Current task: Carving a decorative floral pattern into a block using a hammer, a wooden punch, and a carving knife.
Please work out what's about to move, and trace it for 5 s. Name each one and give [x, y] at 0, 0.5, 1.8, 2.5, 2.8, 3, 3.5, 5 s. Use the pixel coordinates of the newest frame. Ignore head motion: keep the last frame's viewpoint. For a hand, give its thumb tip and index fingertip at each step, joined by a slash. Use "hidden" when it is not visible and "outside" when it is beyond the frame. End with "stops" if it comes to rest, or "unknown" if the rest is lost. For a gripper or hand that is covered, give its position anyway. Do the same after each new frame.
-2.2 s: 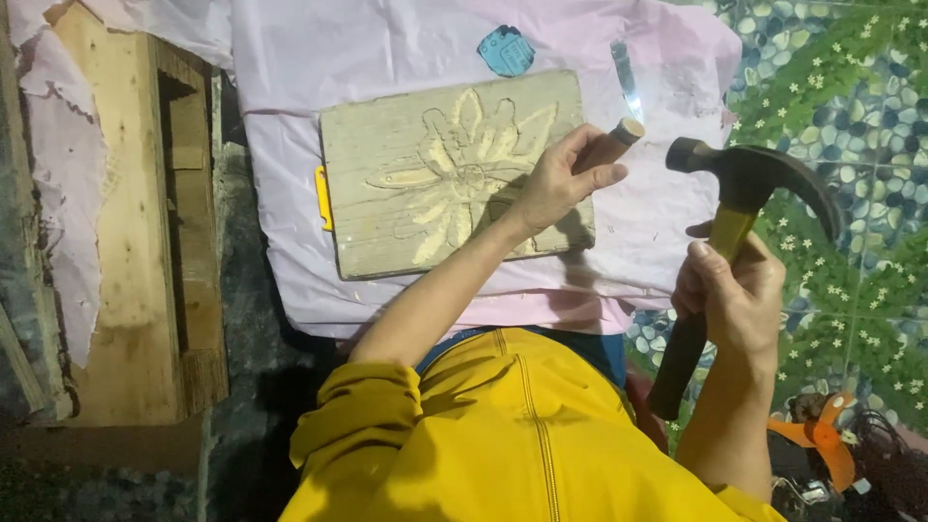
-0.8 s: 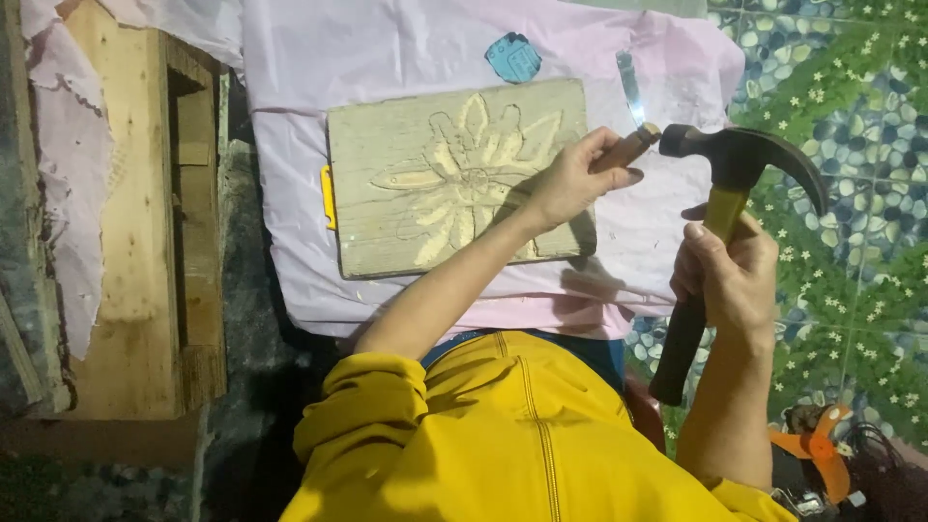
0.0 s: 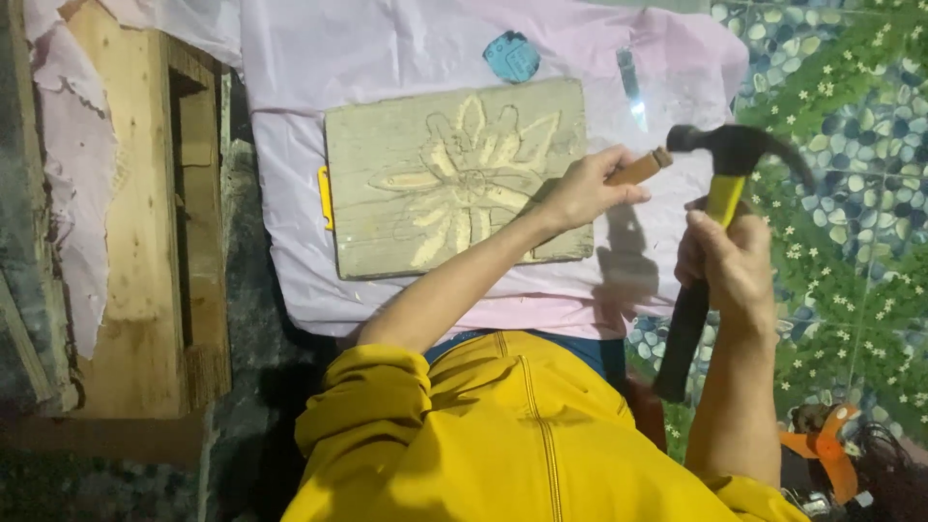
claw hammer with yellow and black handle: [721, 210] [748, 216] [722, 228] [709, 226] [711, 225] [710, 224] [701, 225] [466, 200]
wooden-handled punch chisel: [626, 175] [625, 168] [573, 140] [566, 145] [568, 144] [554, 138] [542, 144] [449, 198]
left hand: [644, 197]/[638, 179] [645, 191]/[639, 173] [604, 156]/[594, 138] [589, 161]/[583, 144] [589, 159]/[588, 137] [572, 151]/[574, 132] [555, 161]/[561, 135] [474, 194]/[476, 200]
right hand: [696, 218]/[694, 214] [719, 221]/[718, 210] [696, 234]/[692, 226] [682, 237]/[679, 228] [685, 237]/[681, 228] [684, 237]/[681, 228] [674, 239]/[672, 227] [470, 237]/[495, 240]

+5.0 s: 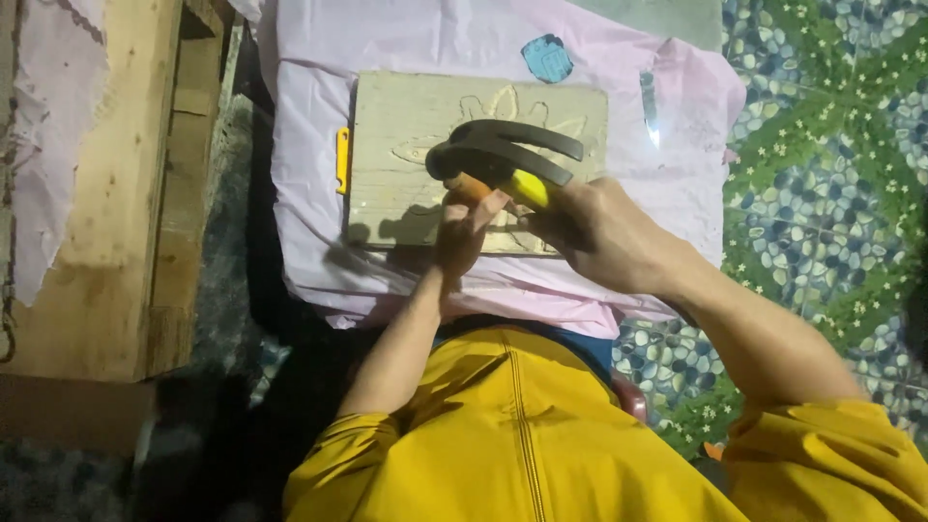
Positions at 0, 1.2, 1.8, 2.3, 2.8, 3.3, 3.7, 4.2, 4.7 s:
claw hammer with yellow and black handle: [531, 188] [536, 174] [510, 211] [482, 207] [475, 205] [493, 198] [478, 211] [470, 208] [483, 194]
wooden-handled punch chisel: [476, 193] [499, 209] [487, 222] [470, 217] [464, 215] [481, 212] [469, 224] [464, 221] [468, 208]
left hand: [504, 193]/[501, 200] [529, 207]/[507, 219] [515, 214]/[506, 223] [501, 213]/[490, 211] [488, 209]/[486, 226] [513, 217]/[485, 209] [489, 219]/[487, 209] [492, 216]/[471, 205] [493, 211]/[466, 196]
right hand: [528, 224]/[550, 231] [526, 210]/[532, 200] [515, 235]/[518, 231] [487, 227]/[491, 226] [485, 222]/[490, 223] [505, 223]/[507, 216] [486, 233]/[494, 231] [485, 227]/[491, 225] [490, 219]/[496, 210]

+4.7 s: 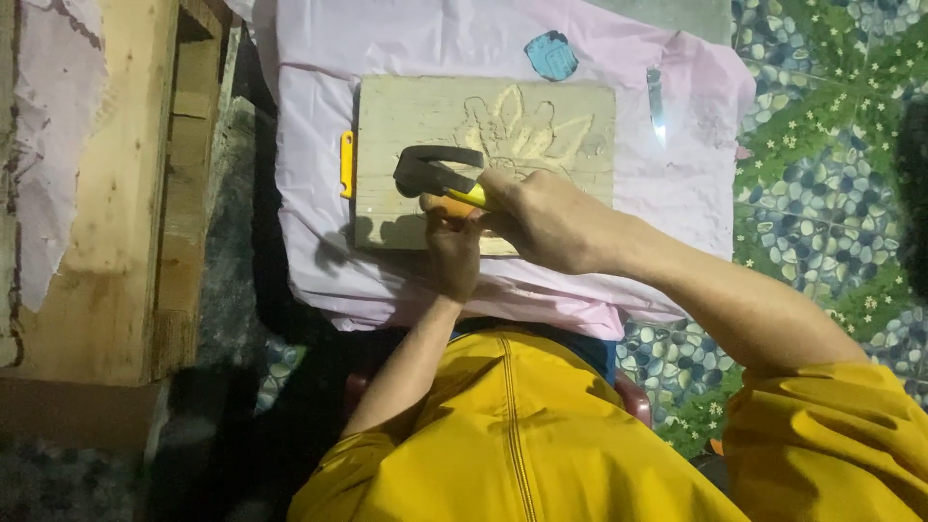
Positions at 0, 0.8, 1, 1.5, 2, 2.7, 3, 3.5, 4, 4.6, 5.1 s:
claw hammer with yellow and black handle: [474, 194] [478, 204] [475, 206] [489, 198] [468, 211] [479, 195] [565, 189] [645, 217] [666, 223] [690, 244] [698, 252]
wooden-handled punch chisel: [461, 209] [470, 217] [461, 219] [466, 214] [457, 227] [454, 215] [475, 207] [491, 209] [495, 202] [590, 169] [609, 181]
left hand: [486, 211]/[459, 197] [491, 220]/[462, 212] [494, 212]/[462, 206] [496, 214]/[464, 217] [487, 226]/[475, 223] [478, 199]/[456, 196] [528, 209]/[498, 208] [519, 202]/[497, 207] [526, 202]/[508, 204] [610, 185]/[615, 165] [627, 198]/[636, 177]
right hand: [482, 220]/[489, 211] [491, 227]/[494, 219] [487, 228]/[490, 220] [500, 219]/[506, 216] [469, 232]/[476, 228] [475, 220]/[483, 214] [544, 229]/[549, 190] [632, 231]/[622, 223] [651, 238]/[639, 225] [672, 253]/[662, 242] [682, 262]/[671, 250]

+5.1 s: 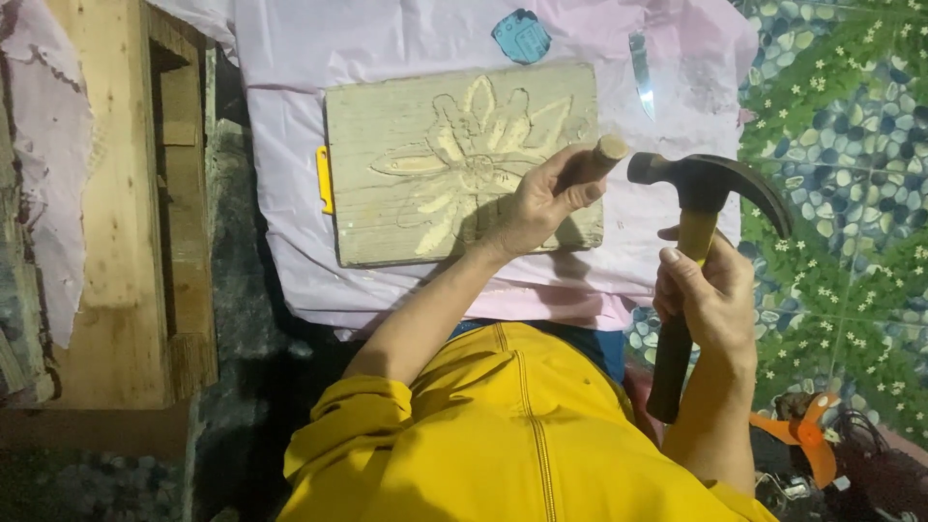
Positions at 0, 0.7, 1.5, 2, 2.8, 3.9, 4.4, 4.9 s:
claw hammer with yellow and black handle: [695, 238] [758, 230] [760, 240] [750, 226] [737, 229] [730, 232] [727, 228] [689, 221]
wooden-handled punch chisel: [580, 171] [639, 181] [635, 168] [633, 176] [615, 159] [630, 191] [551, 138] [493, 186]
left hand: [601, 189]/[610, 164] [649, 207]/[660, 177] [647, 194]/[653, 166] [643, 202]/[650, 174] [631, 183]/[634, 158] [638, 215]/[642, 195] [565, 151]/[574, 116] [520, 188]/[505, 161]
right hand: [675, 250]/[665, 236] [731, 241]/[732, 258] [732, 247]/[732, 241] [721, 233]/[718, 223] [710, 238]/[706, 227] [706, 244]/[704, 243] [701, 239]/[695, 227] [662, 238]/[661, 220]

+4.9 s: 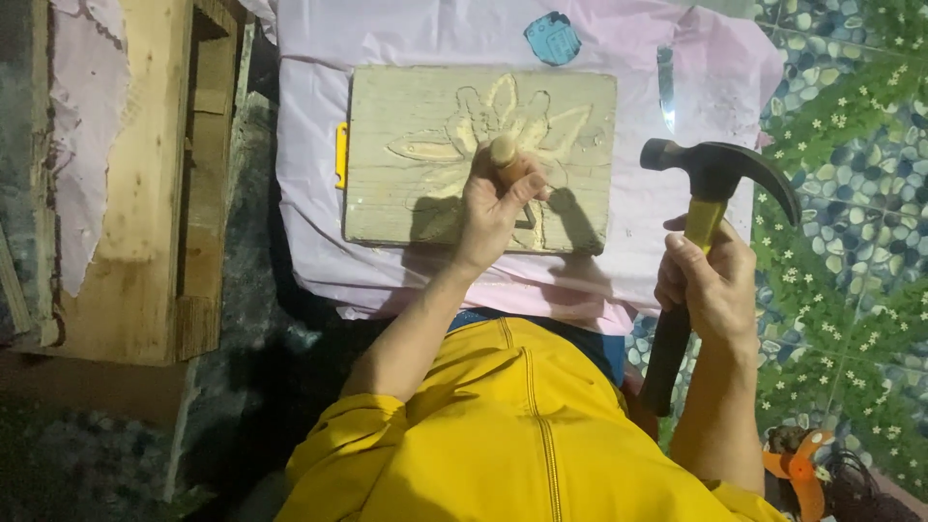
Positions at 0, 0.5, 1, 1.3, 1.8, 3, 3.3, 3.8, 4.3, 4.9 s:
claw hammer with yellow and black handle: [702, 228] [672, 221] [644, 217] [489, 218] [416, 215] [423, 211] [416, 219] [418, 210] [423, 215] [460, 184]
wooden-handled punch chisel: [512, 174] [490, 189] [475, 209] [458, 220] [437, 223] [450, 215] [446, 223] [443, 214] [448, 216] [452, 201]
left hand: [539, 178]/[526, 150] [518, 187]/[514, 186] [499, 206]/[493, 206] [478, 212]/[458, 205] [446, 214]/[435, 202] [472, 213]/[459, 220] [471, 221]/[447, 225] [466, 202]/[442, 203] [466, 211]/[448, 217] [434, 181]/[448, 178]
right hand: [674, 242]/[673, 225] [653, 232]/[645, 223] [634, 228]/[624, 220] [499, 249]/[515, 246] [442, 234]/[456, 231] [464, 228]/[463, 224] [452, 235]/[468, 233] [447, 226]/[457, 222] [461, 231]/[472, 230] [495, 214]/[489, 186]

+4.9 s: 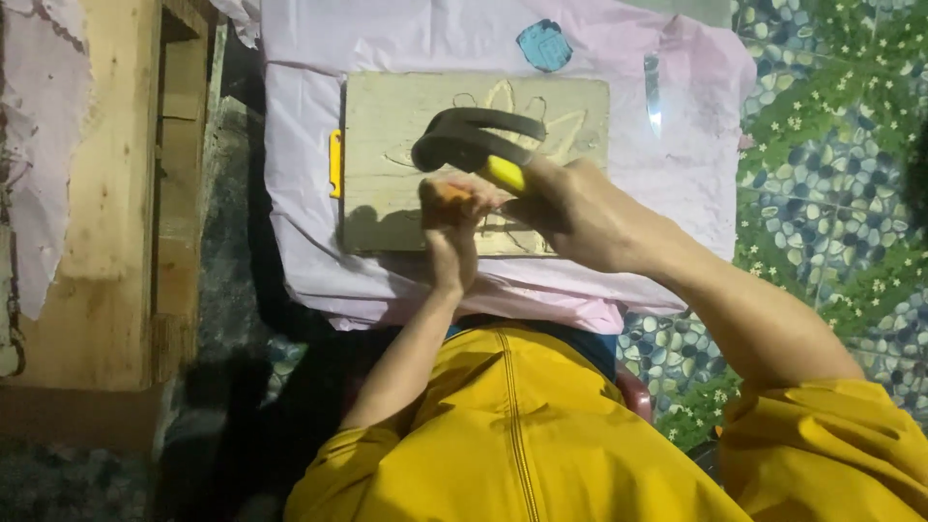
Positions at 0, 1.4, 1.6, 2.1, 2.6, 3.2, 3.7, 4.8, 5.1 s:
claw hammer with yellow and black handle: [506, 175] [677, 128] [667, 106] [580, 16] [573, 42] stops
wooden-handled punch chisel: [463, 199] [425, 119] [413, 143] [414, 144] [419, 149] [423, 156] [429, 164] stops
small steel carving knife: [654, 96] [654, 96] [654, 96] [654, 96] [641, 101] [583, 189] [532, 221] [550, 223] [547, 219]
left hand: [446, 178]/[458, 176] [448, 137]/[435, 90] [446, 131]/[444, 105] [458, 133]/[447, 101] [461, 133]/[450, 108] [466, 143]/[451, 115] [472, 151]/[458, 124] stops
right hand: [517, 209]/[510, 182] [652, 157]/[669, 151] [627, 114]/[646, 102] [537, 31]/[542, 32] [635, 139]/[646, 140] [612, 197]/[604, 187] [556, 253]/[548, 241] [564, 256]/[554, 255] [564, 251]/[561, 247]

